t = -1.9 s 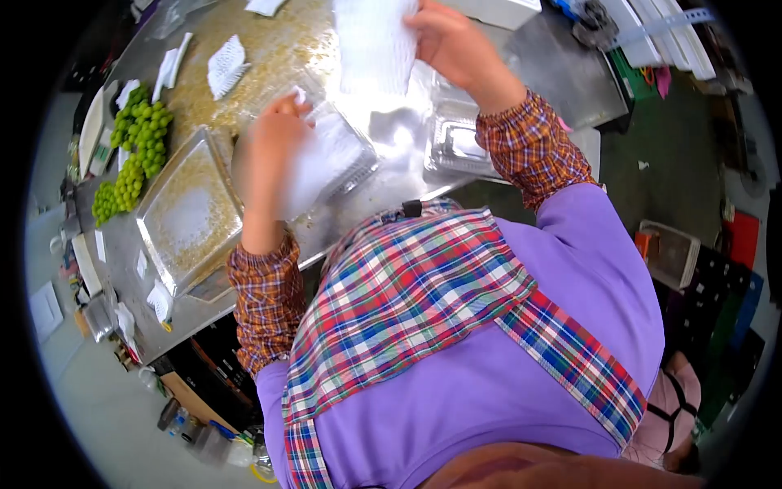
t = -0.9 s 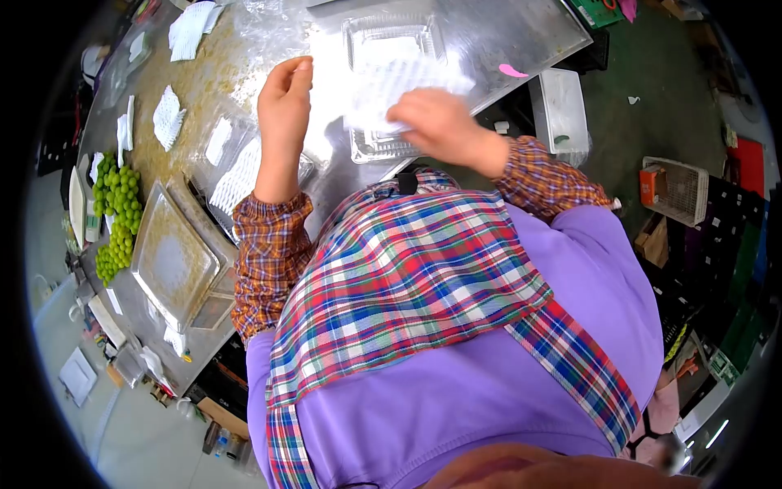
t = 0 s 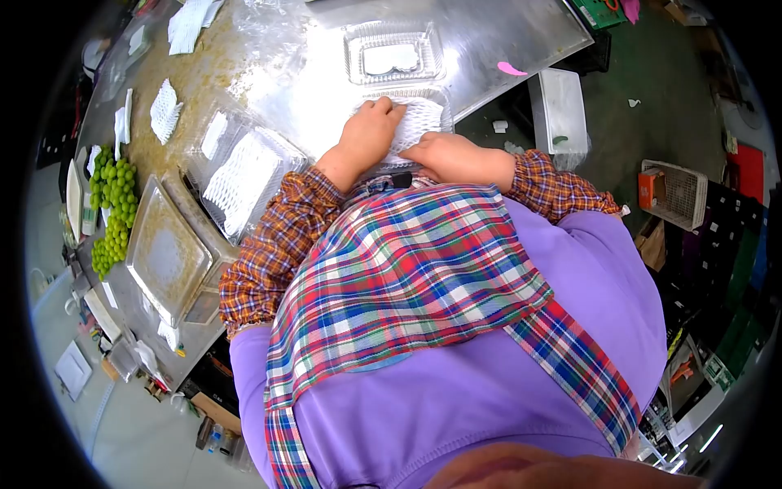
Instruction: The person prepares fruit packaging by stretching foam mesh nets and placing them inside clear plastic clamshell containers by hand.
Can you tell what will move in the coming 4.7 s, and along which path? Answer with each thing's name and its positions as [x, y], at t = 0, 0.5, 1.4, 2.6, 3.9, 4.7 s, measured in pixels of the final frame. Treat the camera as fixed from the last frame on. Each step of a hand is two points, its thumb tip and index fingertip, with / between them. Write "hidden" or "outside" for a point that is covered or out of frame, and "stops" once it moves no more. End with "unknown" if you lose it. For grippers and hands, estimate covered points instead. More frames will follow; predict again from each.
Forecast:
white foam mesh net: [409, 122] [389, 106] [404, 94] [356, 85] hidden hidden
clear plastic clamshell container: [398, 88] [378, 81] [385, 78] [358, 89] [358, 137] [360, 145]
stack of clear plastic clamshell containers: [398, 92] [380, 85] [390, 83] [373, 99] [382, 151] [381, 158]
left hand: [390, 129]/[402, 106] [402, 153]/[395, 150] [425, 141]/[421, 134] [409, 131]/[395, 132] [388, 159]/[384, 149] [386, 143]/[384, 146]
right hand: [421, 171]/[405, 158] [428, 144]/[411, 131] [468, 119]/[466, 88] [421, 117]/[415, 74] [401, 114]/[376, 72] [404, 125]/[377, 80]

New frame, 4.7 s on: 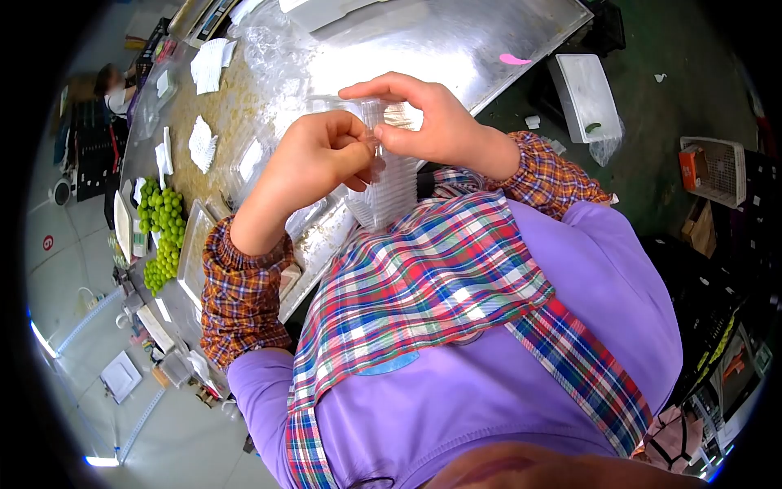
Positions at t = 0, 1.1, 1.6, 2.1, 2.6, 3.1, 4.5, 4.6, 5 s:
white foam mesh net: hidden [348, 127] [191, 186] [281, 202] stops
white foam mesh net: [203, 144] [203, 144] [203, 144] [203, 144] [203, 144] [216, 126] [437, 31] [468, 25] [510, 72]
clear plastic clamshell container: [364, 153] [332, 118] [165, 169] [272, 181] stops
clear plastic clamshell container: hidden hidden [361, 112] [393, 75] [397, 83] [397, 83] [397, 83] [399, 82] [392, 76]
stack of clear plastic clamshell containers: [376, 161] [363, 134] [365, 114] [397, 77] [402, 86] [402, 86] [402, 86] [402, 86] [394, 76]
left hand: [369, 147]/[371, 150] [348, 171]/[338, 158] [211, 227]/[208, 202] [314, 217]/[311, 203] [221, 162]/[223, 153] [220, 130]/[210, 131] [418, 79]/[394, 65] [430, 124]/[419, 106] [433, 130]/[427, 128]
right hand: [383, 128]/[350, 94] [406, 136]/[396, 97] [423, 97]/[408, 73] [461, 80]/[451, 58] [472, 88]/[471, 65] [539, 171]/[542, 153] outside/[460, 8] outside/[487, 5] [515, 42]/[493, 22]

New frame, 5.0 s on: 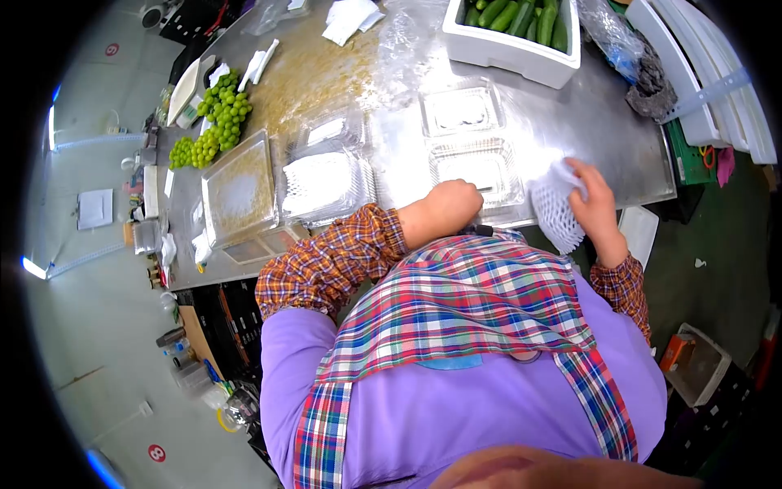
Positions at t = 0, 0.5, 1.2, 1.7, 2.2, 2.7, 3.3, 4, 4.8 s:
white foam mesh net: [557, 208] [529, 219] [518, 168] [502, 113] [468, 173] [474, 150] [298, 163] [327, 184] [361, 199]
clear plastic clamshell container: [468, 144] [474, 150] [468, 150] [467, 151] [471, 149] [465, 133] [292, 133] [333, 165] [369, 171]
stack of clear plastic clamshell containers: [469, 147] [477, 156] [473, 156] [473, 158] [472, 155] [468, 169] [552, 198] stops
left hand: [467, 214]/[464, 209] [475, 198]/[471, 194] [478, 173]/[465, 178] [467, 212]/[471, 208] [464, 214]/[468, 203] [455, 172]/[461, 161] [281, 204]/[290, 188] [328, 216]/[328, 205] [408, 209]/[403, 181]
right hand: [577, 188]/[572, 162] [529, 237]/[527, 207] [507, 231]/[500, 204] [524, 148]/[522, 129] [478, 206]/[469, 199] [485, 210]/[476, 199] [492, 217]/[483, 214] [491, 229]/[487, 213] [406, 32]/[394, 27]

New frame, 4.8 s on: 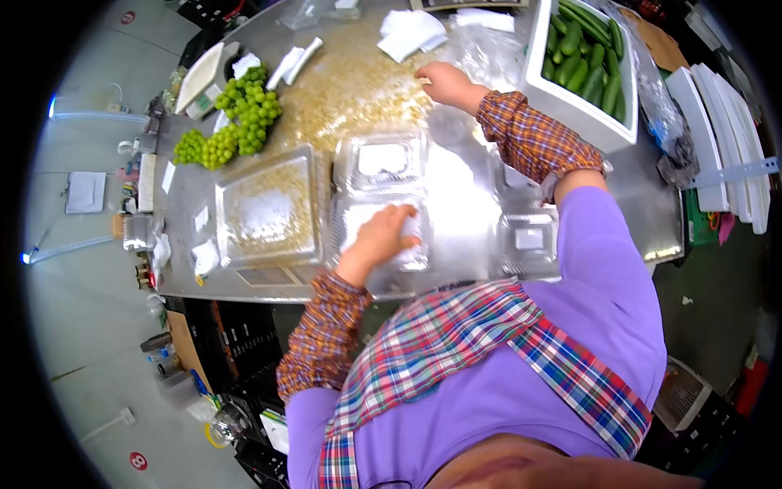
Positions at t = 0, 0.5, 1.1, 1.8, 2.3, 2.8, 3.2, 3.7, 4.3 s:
white foam mesh net: [409, 34] [402, 16] [445, 25] [503, 202] [532, 244] [531, 249] [533, 247] [535, 232] [517, 227]
white foam mesh net: hidden [437, 27] [408, 79] stops
clear plastic clamshell container: [528, 214] [528, 214] [528, 214] [528, 214] [528, 214] [530, 225] [531, 224] [524, 221] [518, 229]
stack of clear plastic clamshell containers: [528, 218] [528, 218] [528, 218] [528, 218] [528, 218] [528, 218] [523, 219] [512, 216] [504, 232]
left hand: [415, 241]/[412, 216] [424, 244]/[419, 216] [411, 231]/[409, 211] [379, 169]/[393, 174] [469, 216]/[466, 209] [518, 277]/[520, 265] [522, 283]/[513, 278] [524, 253]/[516, 254] [516, 242]/[516, 238]
right hand: [428, 82]/[418, 76] [396, 40]/[398, 17] [443, 7]/[459, 12] [613, 164]/[593, 168] [527, 261]/[518, 254] [514, 285]/[508, 273] [582, 262]/[576, 255] [547, 246]/[554, 217] [528, 221]/[528, 194]

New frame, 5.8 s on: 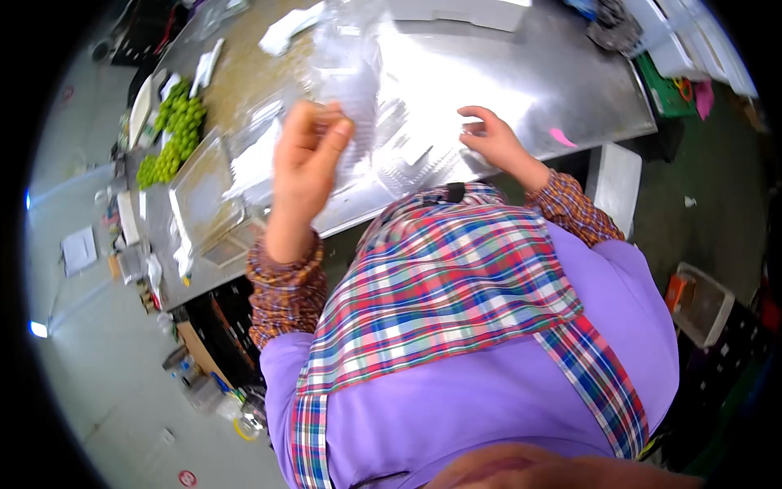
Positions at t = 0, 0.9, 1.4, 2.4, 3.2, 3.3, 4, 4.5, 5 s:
white foam mesh net: [346, 110] [267, 180] [248, 145] stops
white foam mesh net: [295, 24] [295, 24] [295, 24] [291, 20] [402, 86] [365, 76] [416, 71] [452, 114] [438, 121]
white foam mesh net: [275, 42] [275, 42] [275, 42] outside [510, 67] [549, 54] [524, 59] [511, 61] [511, 61]
clear plastic clamshell container: [345, 79] [268, 153] [268, 130] stops
clear plastic clamshell container: [409, 134] [447, 94] [440, 100] [440, 100] [440, 100] [440, 100] [440, 100] [440, 100] [427, 94]
stack of clear plastic clamshell containers: [412, 138] [450, 96] [438, 103] stops
left hand: [345, 125]/[338, 123] [290, 214]/[282, 176] [306, 212]/[292, 172] [273, 161]/[250, 125] [395, 89]/[395, 81] [353, 64]/[361, 62] [291, 82]/[310, 88] [372, 87]/[376, 86] [433, 126]/[432, 118]
right hand: [462, 137]/[460, 113] [508, 106]/[505, 82] [322, 75]/[310, 72] [289, 7]/[292, 2] [508, 62]/[498, 62] [533, 57]/[537, 54] [532, 31]/[506, 36] [467, 133]/[458, 132] [458, 142]/[447, 140]

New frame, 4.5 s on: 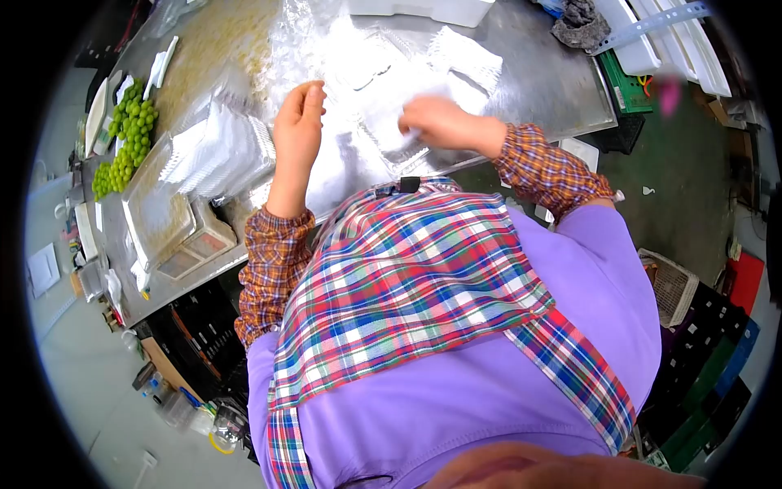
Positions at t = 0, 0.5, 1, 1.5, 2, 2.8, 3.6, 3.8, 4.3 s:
white foam mesh net: [403, 112] [388, 120] [372, 115] [400, 124] [406, 138] [404, 119] [87, 119] [157, 117] [190, 154]
clear plastic clamshell container: [385, 95] [378, 93] [365, 92] [381, 104] [381, 135] [380, 114] [94, 104] [161, 90] [210, 136]
stack of clear plastic clamshell containers: [386, 100] [386, 100] [368, 100] [386, 109] [398, 142] [401, 127] [404, 103] [407, 107] [399, 103]
left hand: [319, 88]/[324, 86] [383, 126]/[382, 118] [308, 95]/[306, 86] [412, 168]/[400, 164] [425, 154]/[418, 165] [392, 153]/[392, 146] [65, 196]/[57, 222] [129, 172]/[129, 129] [158, 178]/[174, 146]
right hand: [417, 132]/[409, 132] [408, 142]/[397, 140] [401, 143]/[387, 140] [463, 99]/[450, 86] [435, 129]/[437, 90] [442, 111]/[436, 82] [463, 111]/[459, 87] [462, 109]/[457, 88] [454, 106]/[448, 87]

